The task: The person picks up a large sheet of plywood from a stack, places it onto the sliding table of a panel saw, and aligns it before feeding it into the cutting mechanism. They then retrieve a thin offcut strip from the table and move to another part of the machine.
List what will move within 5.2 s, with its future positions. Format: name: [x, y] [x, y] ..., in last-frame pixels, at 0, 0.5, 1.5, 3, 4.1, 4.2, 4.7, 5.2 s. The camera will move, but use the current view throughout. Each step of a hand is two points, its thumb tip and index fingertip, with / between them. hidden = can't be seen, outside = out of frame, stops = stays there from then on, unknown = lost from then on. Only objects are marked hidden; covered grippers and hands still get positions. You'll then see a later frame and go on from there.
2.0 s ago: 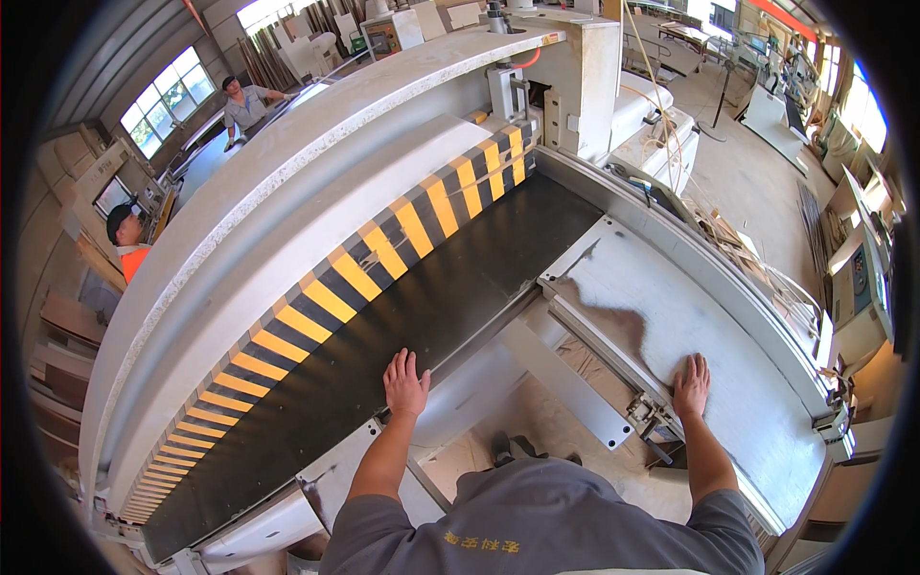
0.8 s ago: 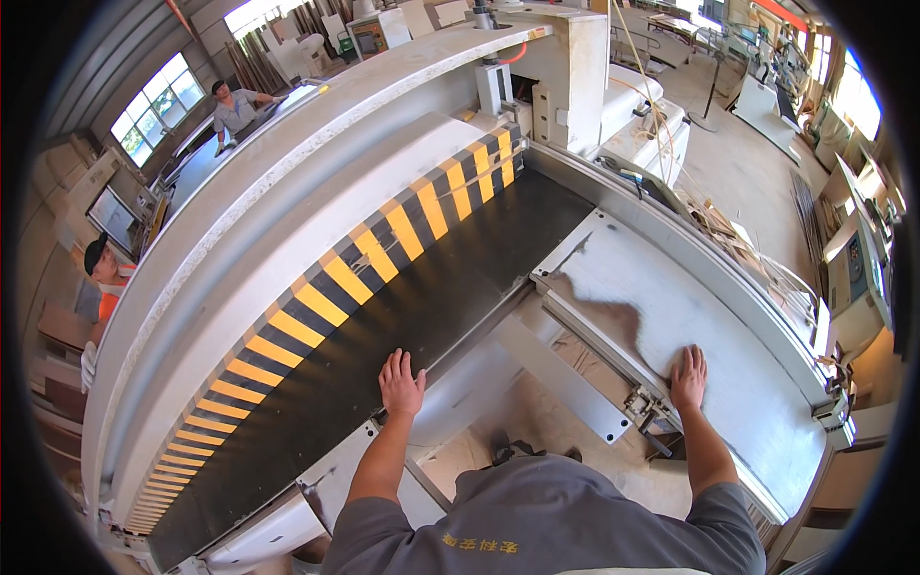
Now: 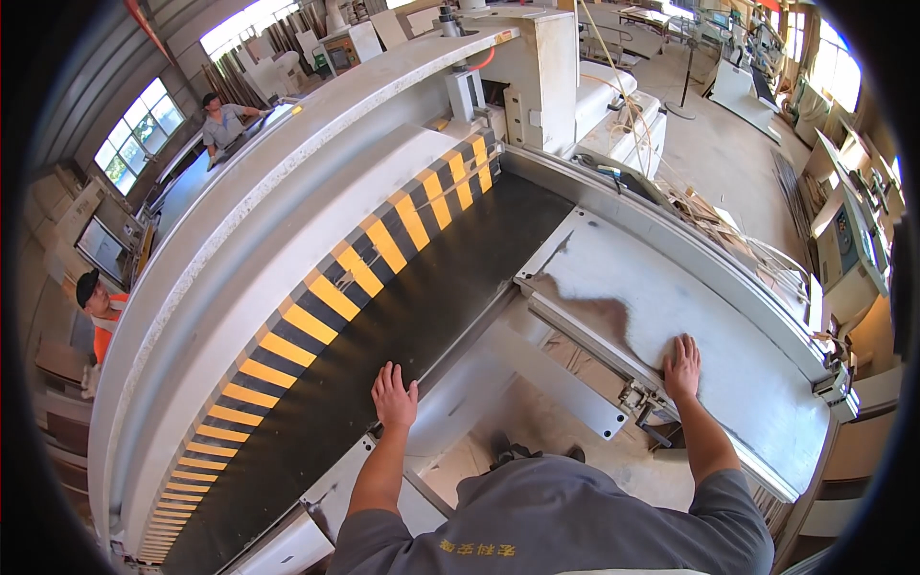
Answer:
left hand: [414, 382]/[397, 366] [414, 383]/[397, 366] [412, 379]/[396, 361] [407, 379]/[396, 366] [399, 306]/[392, 297] [401, 303]/[395, 294] [401, 287]/[386, 280] [440, 380]/[429, 371]

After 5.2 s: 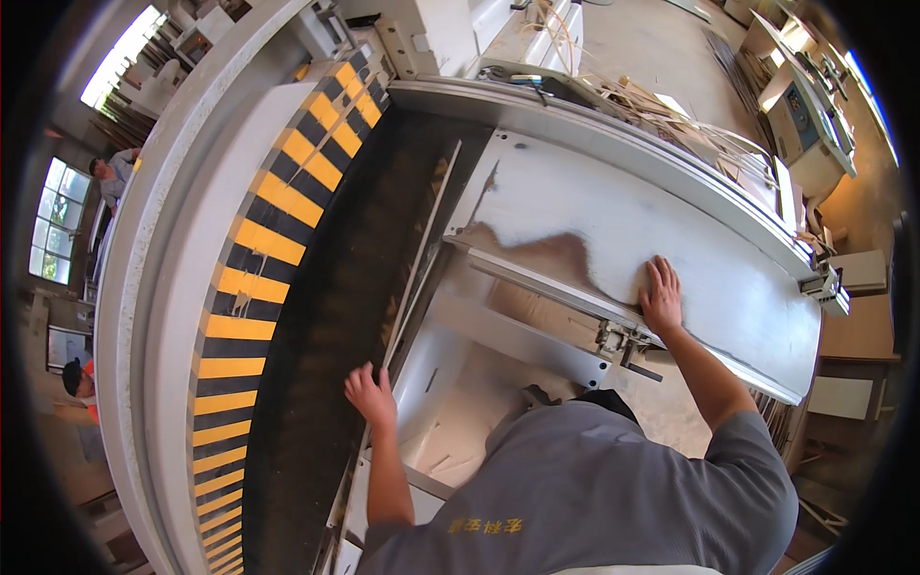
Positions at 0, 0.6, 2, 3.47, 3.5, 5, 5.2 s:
thin black plywood offcut strip: [391, 352] [622, 349] [865, 128] hidden hidden hidden hidden
left hand: [386, 371]/[371, 365] [507, 510]/[500, 500] [559, 365]/[562, 352] [367, 459]/[342, 459] [369, 460]/[343, 460] unknown
right hand: [645, 290]/[650, 261] [697, 243]/[703, 206] [822, 175]/[837, 173] [651, 261]/[667, 240] [651, 261]/[666, 239] [419, 420]/[430, 419] [425, 467]/[431, 461]

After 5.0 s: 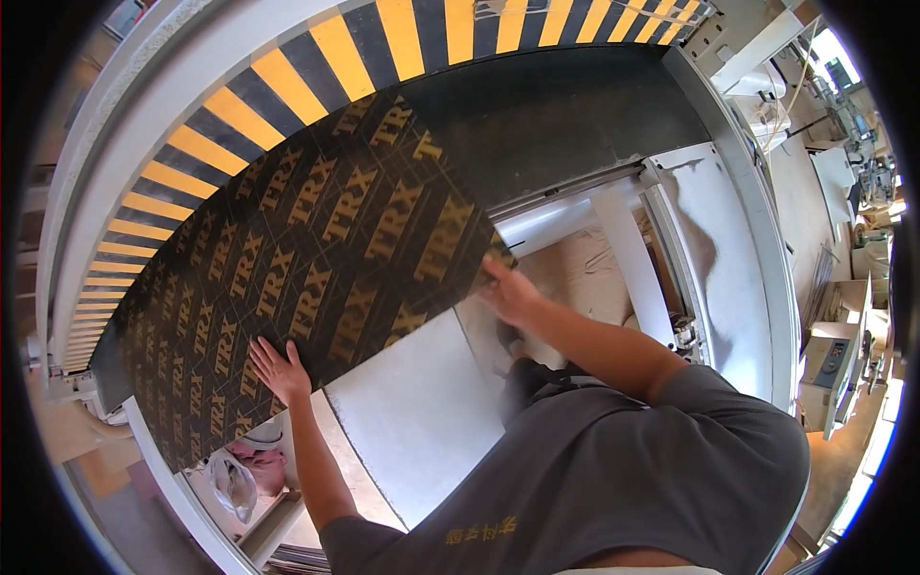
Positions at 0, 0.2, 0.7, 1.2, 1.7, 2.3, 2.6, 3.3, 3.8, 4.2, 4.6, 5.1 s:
large black plywood sheet with gold TRX print: [299, 259] [287, 274] [267, 301] [216, 322] [199, 332] [197, 339] [211, 359] [276, 389] [261, 367] [258, 327] [267, 303] [207, 349]
right hand: [486, 267]/[484, 276] [472, 312]/[468, 314] [533, 332]/[526, 330] [394, 360]/[423, 337] unknown

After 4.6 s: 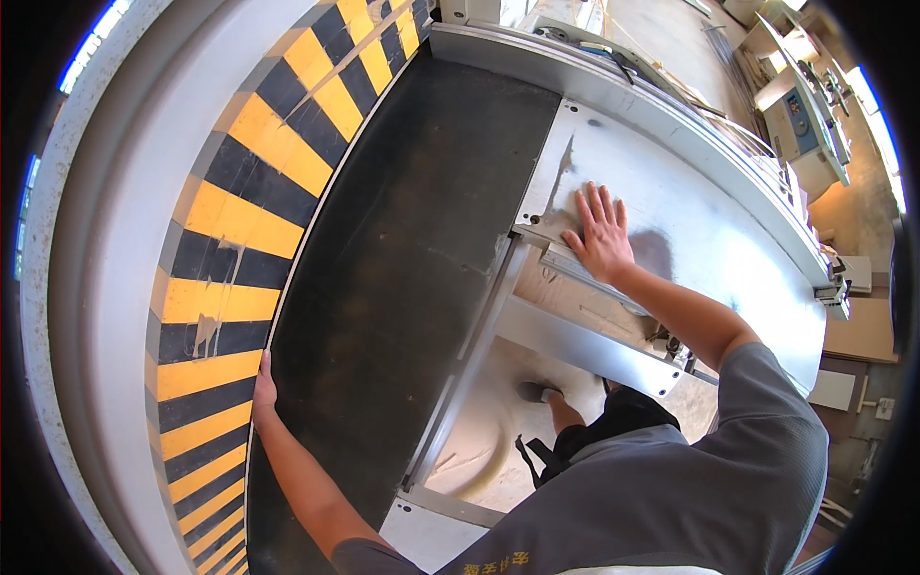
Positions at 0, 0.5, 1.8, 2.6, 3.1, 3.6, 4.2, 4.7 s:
large black plywood sheet with gold TRX print: [286, 280] [237, 299] [237, 299] hidden hidden hidden hidden hidden
left hand: [269, 350]/[249, 348] [301, 344]/[273, 324] [388, 490]/[356, 470] [383, 503]/[358, 483] [379, 505]/[357, 485] stops

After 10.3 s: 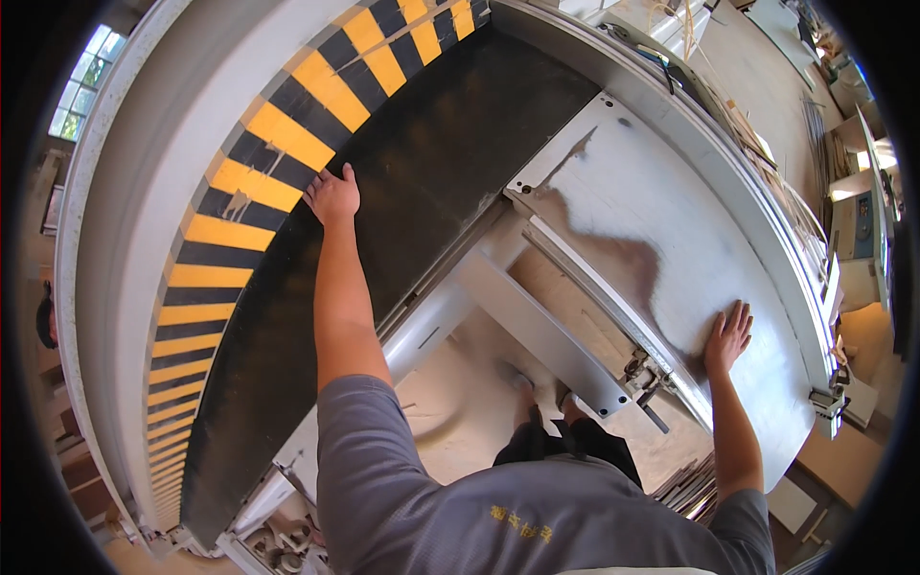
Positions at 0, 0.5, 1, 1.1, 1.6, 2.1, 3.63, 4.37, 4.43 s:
thin black plywood offcut strip: hidden [457, 375] [481, 555] outside [878, 368] hidden hidden hidden hidden
left hand: [349, 165]/[318, 161] [455, 381]/[438, 367] [511, 569]/outside outside unknown

